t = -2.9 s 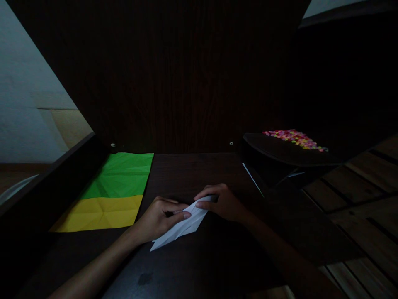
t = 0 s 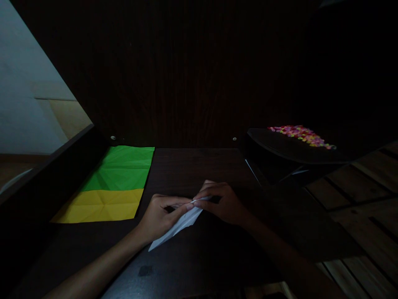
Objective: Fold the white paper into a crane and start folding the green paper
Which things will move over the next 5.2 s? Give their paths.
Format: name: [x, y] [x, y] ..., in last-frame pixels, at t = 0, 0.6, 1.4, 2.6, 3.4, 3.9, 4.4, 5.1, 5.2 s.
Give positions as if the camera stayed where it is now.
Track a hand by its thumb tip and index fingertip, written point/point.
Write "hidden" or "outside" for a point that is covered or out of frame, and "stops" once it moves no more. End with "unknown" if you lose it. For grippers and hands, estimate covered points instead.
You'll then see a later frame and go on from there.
white folded paper: [182, 222] [180, 222] [182, 220] [179, 224] [182, 220] [183, 203] [188, 208] [191, 221] [191, 220]
left hand: [192, 206]/[197, 205] [189, 205]/[192, 209] [190, 205]/[193, 206] [188, 201]/[189, 208] [190, 200]/[190, 198] [184, 191]/[180, 182] [189, 200]/[188, 197] [194, 215]/[183, 216] [194, 215]/[189, 209]
right hand: [195, 204]/[193, 204] [194, 203]/[191, 202] [193, 198]/[191, 204] [196, 196]/[193, 189] [200, 186]/[204, 172] [189, 198]/[189, 188] [193, 197]/[194, 189] [198, 195]/[202, 203] [198, 193]/[202, 202]

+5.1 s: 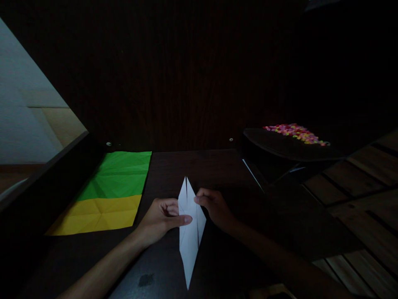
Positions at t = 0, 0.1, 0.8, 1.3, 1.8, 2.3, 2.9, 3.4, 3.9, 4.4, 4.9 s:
white folded paper: [190, 226] [190, 225] [185, 209] [186, 207] [191, 206] [187, 206] [185, 210] [187, 208] [191, 204] stops
left hand: [193, 220]/[182, 221] [193, 220]/[188, 214] [183, 200]/[176, 183] [187, 204]/[180, 204] [186, 197]/[193, 202] [185, 197]/[190, 199] [182, 196]/[183, 207] [181, 194]/[183, 201] [186, 196]/[187, 208] [194, 209]/[191, 217] [192, 210]/[189, 215]
right hand: [196, 199]/[201, 207] [196, 197]/[201, 205] [192, 195]/[192, 206] [186, 204]/[189, 201] [188, 202]/[192, 198] [188, 203]/[188, 199] [185, 208]/[187, 201] [185, 210]/[190, 204] [189, 205]/[194, 199] [193, 197]/[198, 191] [193, 195]/[194, 190]

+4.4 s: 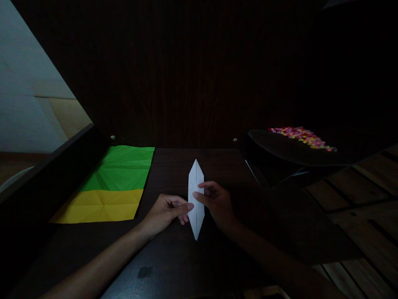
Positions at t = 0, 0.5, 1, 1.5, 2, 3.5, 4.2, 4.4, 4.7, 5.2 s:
white folded paper: [196, 199] [193, 199] [192, 196] [188, 203] [185, 203] [185, 203] stops
left hand: [196, 206]/[192, 214] [193, 207]/[190, 212] [190, 204]/[190, 204] [189, 202]/[186, 215] [185, 199]/[183, 214] [185, 196]/[178, 202] [185, 197]/[181, 209] [182, 195]/[180, 205] [184, 198]/[184, 205] [184, 197]/[183, 208]
right hand: [195, 195]/[200, 189] [195, 192]/[196, 188] [196, 192]/[192, 185] [192, 198]/[187, 187] [188, 196]/[190, 185] [188, 197]/[194, 194] [190, 197]/[188, 198] [188, 199]/[187, 197] [186, 201]/[187, 200] [188, 200]/[187, 200]

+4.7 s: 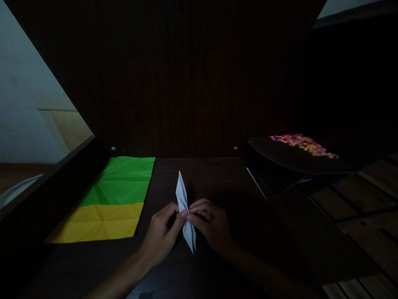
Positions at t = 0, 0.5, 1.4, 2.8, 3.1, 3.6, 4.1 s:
white folded paper: [186, 213] [186, 215] [187, 216] [187, 217] [190, 220] [187, 221] [185, 224]
left hand: [186, 213]/[186, 221] [186, 212]/[184, 223] [188, 215]/[187, 223] [187, 216]/[189, 212] [189, 220]/[193, 215] [191, 218]/[194, 214] [191, 218]/[194, 213]
right hand: [188, 217]/[189, 215] [190, 215]/[189, 215] [192, 212]/[192, 208] [191, 214]/[188, 214] [190, 217]/[194, 216] [191, 216]/[188, 222] [192, 214]/[196, 207]

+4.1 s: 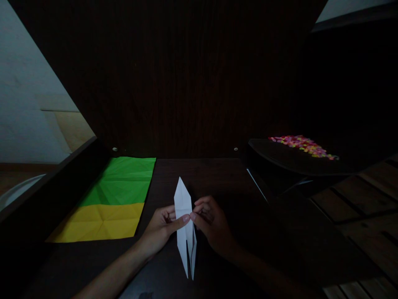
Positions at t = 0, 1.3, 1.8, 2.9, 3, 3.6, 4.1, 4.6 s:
white folded paper: [185, 224] [192, 244] [184, 222] [178, 209] [179, 209] [179, 212] [175, 209] [172, 205]
left hand: [192, 218]/[195, 213] [203, 254]/[199, 249] [196, 223]/[196, 220] [185, 206]/[184, 206] [185, 207]/[184, 206] [183, 206]/[183, 211] [178, 201]/[180, 209] [174, 196]/[176, 203]
right hand: [192, 214]/[196, 207] [189, 217]/[196, 222] [187, 213]/[196, 226] [189, 212]/[192, 221] [189, 212]/[192, 220] [191, 216]/[195, 212] [188, 214]/[190, 207] [189, 208]/[188, 220]

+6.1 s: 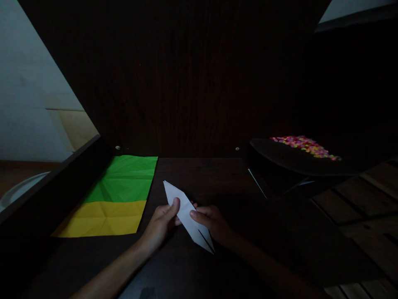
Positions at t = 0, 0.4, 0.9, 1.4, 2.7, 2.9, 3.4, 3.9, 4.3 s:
white folded paper: [188, 215] [192, 221] [194, 231] [195, 231] [190, 228] [193, 222] [193, 218] stops
left hand: [183, 200]/[192, 212] [187, 204]/[195, 223] [186, 202]/[195, 203] [185, 200]/[194, 201] [191, 208]/[195, 222] [194, 211]/[196, 232] [194, 214]/[199, 218] [194, 213]/[196, 217] [192, 211]/[192, 220]
right hand: [190, 212]/[202, 227] [192, 211]/[202, 224] [191, 217]/[203, 229] [189, 213]/[191, 227] [185, 231]/[189, 243] [189, 217]/[186, 234] [195, 203]/[199, 226] [194, 205]/[202, 224] [193, 205]/[196, 215]

